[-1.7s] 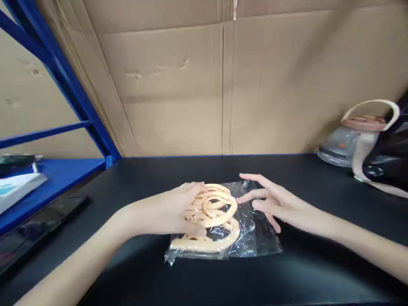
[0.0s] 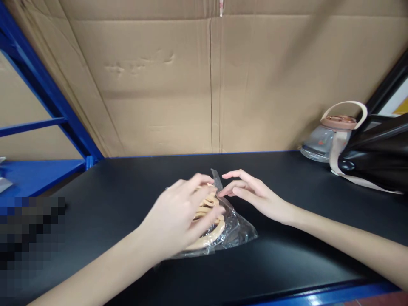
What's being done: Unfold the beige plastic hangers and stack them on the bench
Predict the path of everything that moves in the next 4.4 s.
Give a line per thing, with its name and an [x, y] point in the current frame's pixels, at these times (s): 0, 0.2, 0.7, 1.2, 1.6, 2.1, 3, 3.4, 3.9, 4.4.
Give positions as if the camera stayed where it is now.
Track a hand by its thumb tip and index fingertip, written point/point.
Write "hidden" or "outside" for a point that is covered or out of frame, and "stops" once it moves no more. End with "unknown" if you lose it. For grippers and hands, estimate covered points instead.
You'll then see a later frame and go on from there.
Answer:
clear plastic bag: [214, 221] [206, 212] [199, 210] [214, 173] [216, 171] [216, 171] [216, 171] [214, 180] [204, 184] [215, 180]
left hand: [219, 210]/[218, 194] [216, 227]/[244, 204] [222, 268]/[212, 264] [224, 231]/[235, 213] [220, 229]/[226, 204] [216, 231]/[223, 207] [207, 155]/[209, 149] [210, 170]/[214, 166] [178, 163]/[178, 168] [198, 151]/[197, 157]
right hand: [233, 189]/[222, 180] [229, 208]/[213, 204] [224, 232]/[205, 204] [234, 181]/[224, 168] [233, 226]/[230, 219] [233, 218]/[225, 213] [234, 161]/[221, 161] [233, 166]/[233, 169] [241, 181]/[234, 183] [245, 198]/[235, 192]

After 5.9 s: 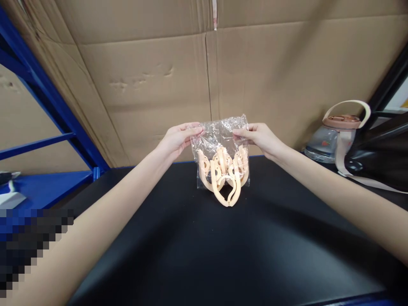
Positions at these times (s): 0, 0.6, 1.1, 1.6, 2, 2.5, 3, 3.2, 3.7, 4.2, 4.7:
clear plastic bag: [221, 149] [230, 148] [251, 148] [304, 153] [287, 170] [286, 166] [298, 165] stops
beige folding hanger: [226, 180] [221, 241] [221, 241] [221, 241] [221, 241] [217, 232] [205, 226] [194, 232] [174, 230] [158, 187] [184, 187]
beige folding hanger: [241, 167] [242, 197] stops
beige folding hanger: [207, 170] [209, 180] [203, 190] [203, 191] [194, 188] stops
left hand: [203, 130]/[202, 126] [219, 174]/[205, 162] [210, 184]/[208, 170] [207, 182]/[209, 173] [226, 230]/[229, 203] [202, 252]/[215, 220] [206, 258]/[206, 238] [199, 248]/[197, 250] [165, 248]/[160, 249] [160, 196]/[147, 210] [183, 198]/[170, 206]
right hand: [232, 131]/[235, 136] [239, 132]/[241, 136] [264, 128]/[265, 131] [295, 128]/[303, 132] [266, 147]/[270, 143] [273, 177]/[268, 166] [234, 237]/[219, 221] [218, 237]/[212, 235] [222, 227]/[218, 230] [270, 158]/[273, 138] [254, 182]/[251, 183]

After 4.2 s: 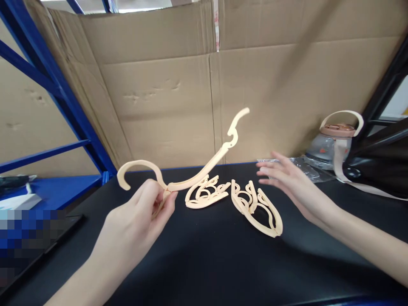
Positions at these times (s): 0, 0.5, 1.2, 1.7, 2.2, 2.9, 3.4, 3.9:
beige folding hanger: [169, 189] [191, 189] [179, 201] [173, 210] [185, 197] [181, 211] [177, 217] [170, 219]
left hand: [170, 196]/[159, 209] [190, 198]/[178, 205] [228, 196]/[222, 212] [226, 208]/[222, 221] [230, 207]/[229, 214] [226, 203]/[226, 218] [222, 215]/[220, 225] [226, 208]/[228, 220]
right hand: [267, 164]/[271, 146] [253, 186]/[251, 187] [246, 198]/[244, 203] [241, 207]/[239, 213] [243, 207]/[251, 226] [241, 207]/[245, 212] [251, 212]/[247, 217] [243, 207]/[241, 213]

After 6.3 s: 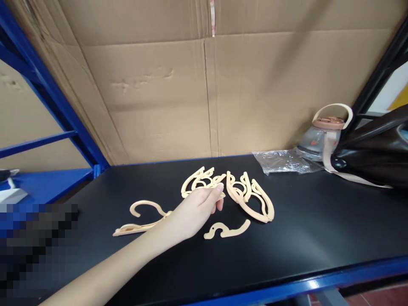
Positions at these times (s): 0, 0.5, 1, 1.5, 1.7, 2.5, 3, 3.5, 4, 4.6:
beige folding hanger: [169, 216] [170, 216] [192, 201] [229, 170] [225, 170] [230, 180] [225, 210] [214, 202] [216, 200] [204, 189]
left hand: [221, 188]/[219, 212] [223, 190]/[220, 215] [266, 268]/[241, 260] [203, 245]/[235, 238] [194, 188]/[200, 173] [235, 179]/[248, 150] [237, 235]/[275, 245] [227, 212]/[231, 179] [222, 207]/[213, 215] [222, 204]/[213, 202]

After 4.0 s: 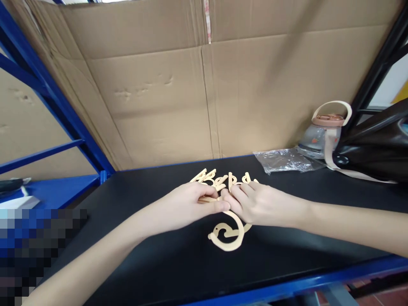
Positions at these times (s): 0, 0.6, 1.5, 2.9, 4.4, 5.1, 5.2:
beige folding hanger: [219, 201] [206, 190] [212, 182] [223, 177] [205, 170] [229, 179] [229, 182]
beige hanger hook: hidden hidden [198, 148] [217, 207] [213, 209] stops
left hand: [224, 207]/[216, 216] [224, 204]/[215, 203] [220, 162]/[220, 160] [225, 179]/[222, 195] [181, 151]/[183, 149] [211, 183]/[220, 170] [220, 188]/[227, 181]
right hand: [238, 194]/[233, 196] [238, 175]/[241, 178] [216, 178]/[217, 185] [238, 183]/[235, 188] [234, 176]/[227, 181] [228, 182]/[230, 188] [226, 188]/[230, 193]

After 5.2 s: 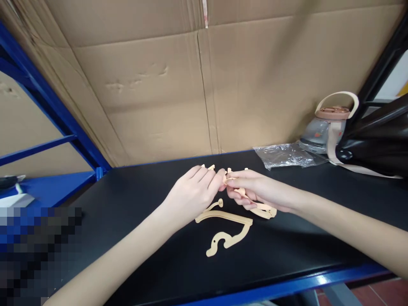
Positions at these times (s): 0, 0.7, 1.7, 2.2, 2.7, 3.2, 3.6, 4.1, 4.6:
beige folding hanger: [226, 178] [225, 191] [205, 180] [195, 220] [192, 218] [188, 216] stops
beige folding hanger: [261, 208] [261, 208] [261, 208] [261, 208] [250, 191] [244, 149] [227, 167] [246, 213] [242, 189]
left hand: [217, 184]/[225, 178] [212, 192]/[212, 201] [200, 183]/[203, 187] [219, 198]/[218, 199] [244, 247]/[245, 212] [214, 187]/[214, 173] [228, 194]/[230, 182] [168, 151]/[185, 168] [205, 176]/[206, 185]
right hand: [224, 185]/[228, 190] [223, 192]/[232, 199] [224, 185]/[226, 194] [225, 189]/[228, 193] [241, 198]/[251, 198] [249, 149]/[245, 153] [257, 152]/[252, 154] [236, 174]/[223, 176] [233, 173]/[224, 173]

